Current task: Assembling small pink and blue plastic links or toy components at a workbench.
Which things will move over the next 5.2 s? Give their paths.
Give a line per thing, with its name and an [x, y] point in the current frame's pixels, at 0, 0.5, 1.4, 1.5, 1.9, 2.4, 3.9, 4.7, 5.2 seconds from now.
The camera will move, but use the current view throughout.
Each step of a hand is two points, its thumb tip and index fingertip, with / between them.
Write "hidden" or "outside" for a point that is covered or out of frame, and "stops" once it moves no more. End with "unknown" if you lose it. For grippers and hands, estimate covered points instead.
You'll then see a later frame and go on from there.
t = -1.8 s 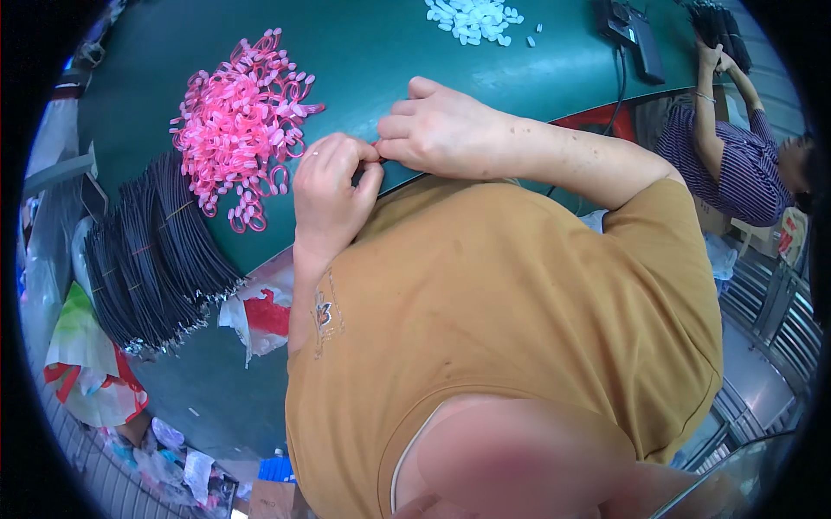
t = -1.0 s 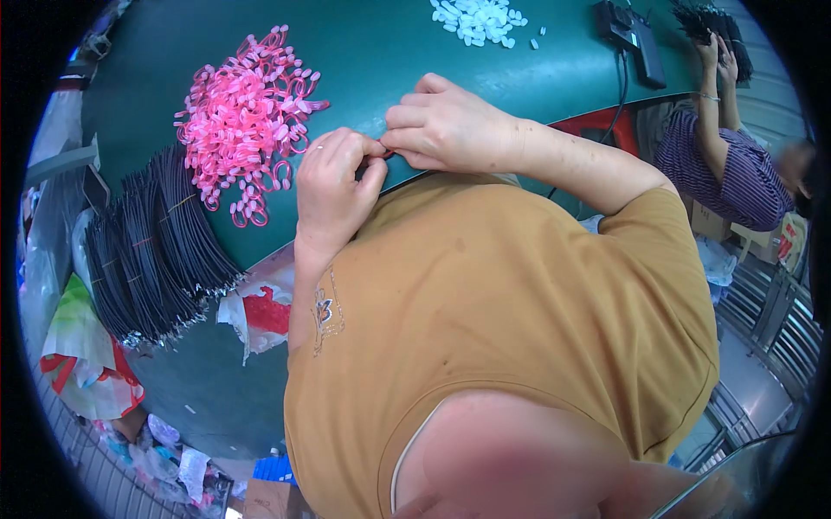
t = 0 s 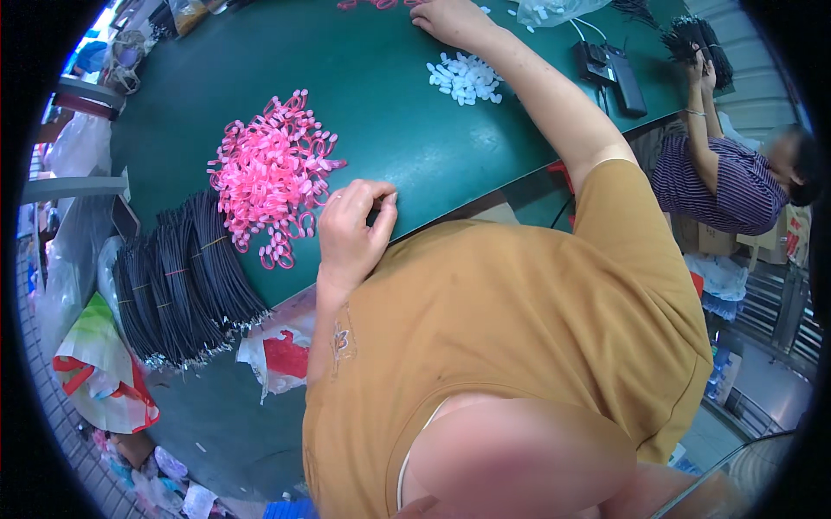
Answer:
pale blue plastic cap: hidden hidden hidden hidden [447, 111] [443, 107] [420, 120] [379, 184] [379, 191]
left hand: [388, 199]/[386, 197] [376, 195]/[371, 171] [370, 194]/[374, 183] [371, 196]/[375, 185] [373, 195]/[379, 188] [376, 196]/[381, 190] [374, 197]/[380, 191] [373, 195]/[373, 191] [375, 201]/[374, 200]
right hand: [414, 27]/[415, 18] [388, 207]/[377, 202] [438, 91]/[447, 88] [438, 86]/[447, 82] [447, 107]/[448, 101] [448, 106]/[437, 100] [423, 118]/[421, 107] [391, 184]/[386, 180] [392, 193]/[386, 191]

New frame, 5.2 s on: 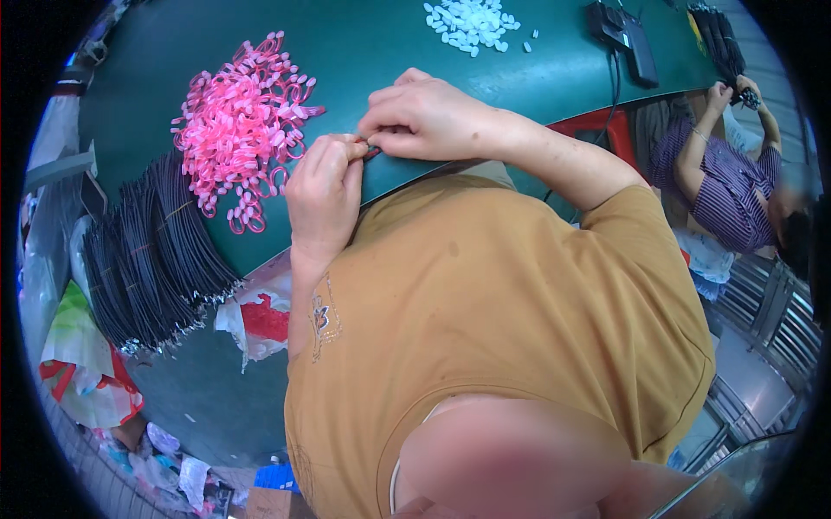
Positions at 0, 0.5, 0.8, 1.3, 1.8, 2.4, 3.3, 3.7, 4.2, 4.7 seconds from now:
right hand: [378, 142]/[371, 140] [376, 141]/[371, 138] [375, 149]/[370, 144] [372, 146]/[372, 143] [410, 14]/[406, 6] [412, 39]/[403, 27] [390, 154]/[375, 149] [393, 152]/[382, 145] stops

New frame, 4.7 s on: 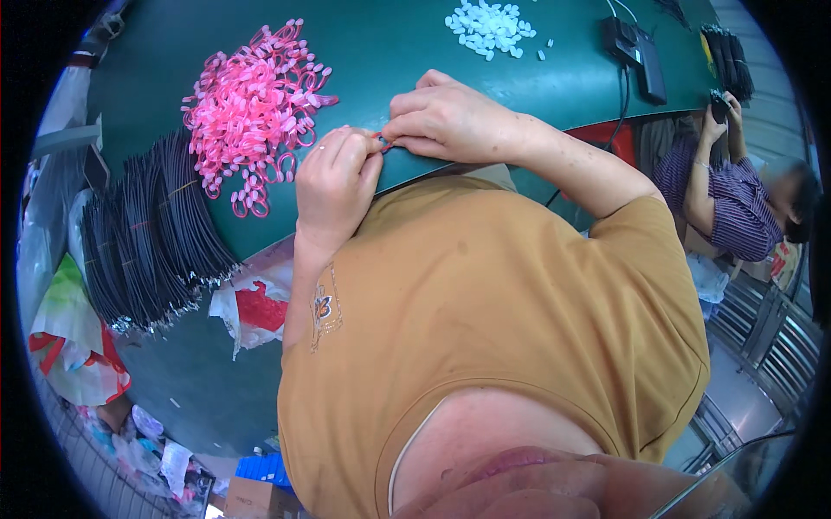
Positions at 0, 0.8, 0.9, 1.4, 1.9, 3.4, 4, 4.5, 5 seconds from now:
pink plastic link: [382, 141] [348, 137] [348, 137] [288, 43] hidden hidden hidden hidden hidden
pale blue plastic cap: [383, 140] [359, 131] [358, 131] [297, 34] hidden hidden hidden hidden hidden
left hand: [372, 146]/[369, 147] [344, 138]/[332, 133] [344, 139]/[333, 133] [369, 143]/[360, 139] [378, 143]/[373, 139] [384, 133]/[393, 111] [392, 146]/[406, 131] [376, 139]/[386, 130] [377, 139]/[384, 130]
right hand: [401, 146]/[391, 142] [358, 156]/[343, 135] [356, 146]/[338, 127] [292, 48]/[271, 34] outside [408, 113]/[399, 154] [403, 128]/[395, 168] [546, 49]/[548, 43] [543, 56]/[541, 47]

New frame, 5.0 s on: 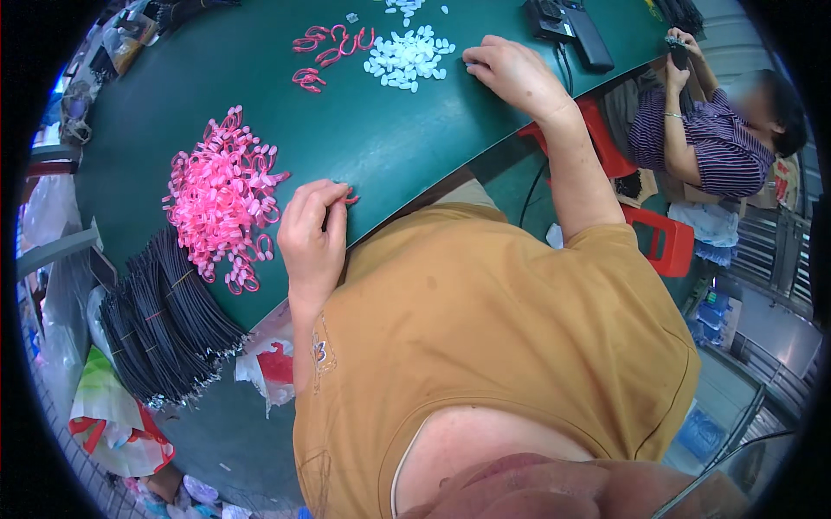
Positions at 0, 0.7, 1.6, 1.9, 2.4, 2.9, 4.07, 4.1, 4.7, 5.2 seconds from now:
pale blue plastic cap: [470, 67] hidden [388, 147] [373, 160] [347, 183] hidden [355, 187] stops
pale blue plastic cap: [473, 51] [473, 51] [473, 51] [473, 51] [473, 51] [473, 51] [473, 51] [473, 51] [464, 50] [417, 105]
right hand: [474, 65]/[470, 56] [402, 140]/[394, 136] [395, 147]/[393, 135] [400, 135]/[401, 126] [357, 181]/[351, 180] [364, 191]/[355, 186] [385, 147]/[383, 142] [394, 128]/[388, 121] [465, 46]/[477, 41] [390, 139]/[386, 136]

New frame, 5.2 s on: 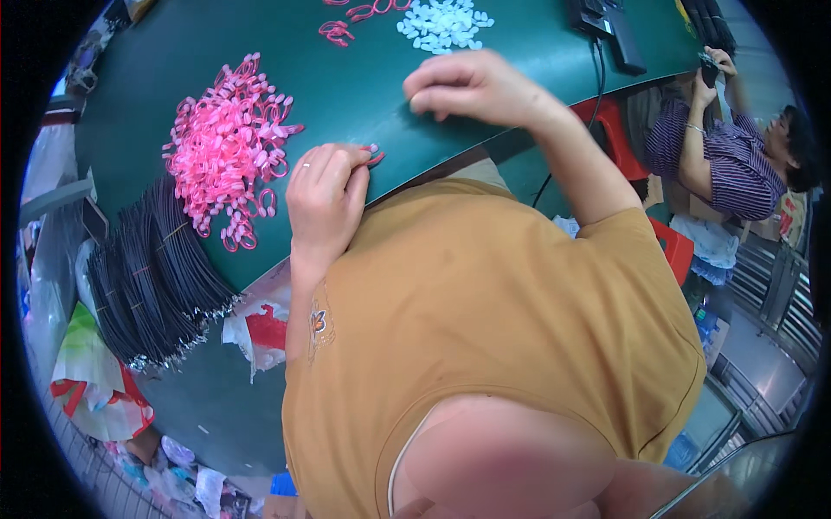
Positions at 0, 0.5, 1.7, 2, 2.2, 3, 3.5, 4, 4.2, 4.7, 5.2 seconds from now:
pink plastic link: hidden hidden hidden hidden hidden [355, 35] [361, 146] [378, 154] [374, 152] [368, 160] [369, 162]
pale blue plastic cap: [446, 73] [372, 153] hidden hidden hidden hidden hidden hidden hidden hidden hidden
left hand: [358, 162]/[359, 160] [362, 162]/[361, 161] [362, 162]/[363, 162] [362, 163]/[364, 161] [366, 162]/[364, 154] [363, 162]/[361, 161] [350, 153]/[345, 137] [370, 164]/[371, 150] [359, 159]/[359, 150] stops
right hand: [416, 102]/[411, 100] [381, 155]/[375, 150] [394, 160]/[381, 156] [394, 158]/[383, 155] [392, 154]/[387, 152] [360, 44]/[370, 29] [371, 149]/[366, 134] [382, 165]/[381, 151] [403, 111]/[401, 101] [416, 44]/[418, 34] [410, 93]/[400, 86]

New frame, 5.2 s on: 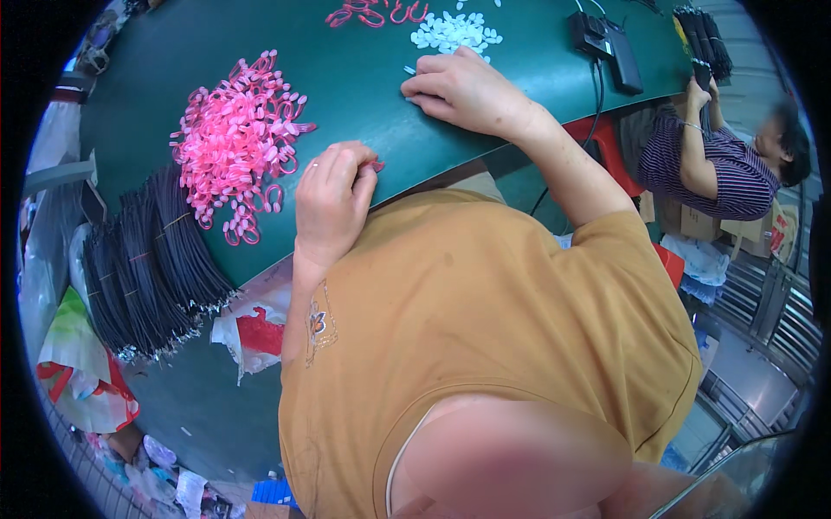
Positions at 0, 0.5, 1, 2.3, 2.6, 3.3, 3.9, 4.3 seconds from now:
pale blue plastic cap: hidden [404, 106] [390, 123] [367, 153] [368, 152] [377, 153] stops
right hand: [419, 102]/[410, 95] [412, 102]/[413, 92] [397, 122]/[387, 115] [382, 152]/[374, 147] [380, 153]/[377, 151] [394, 107]/[388, 102] [406, 79]/[402, 73] [405, 158]/[418, 151]

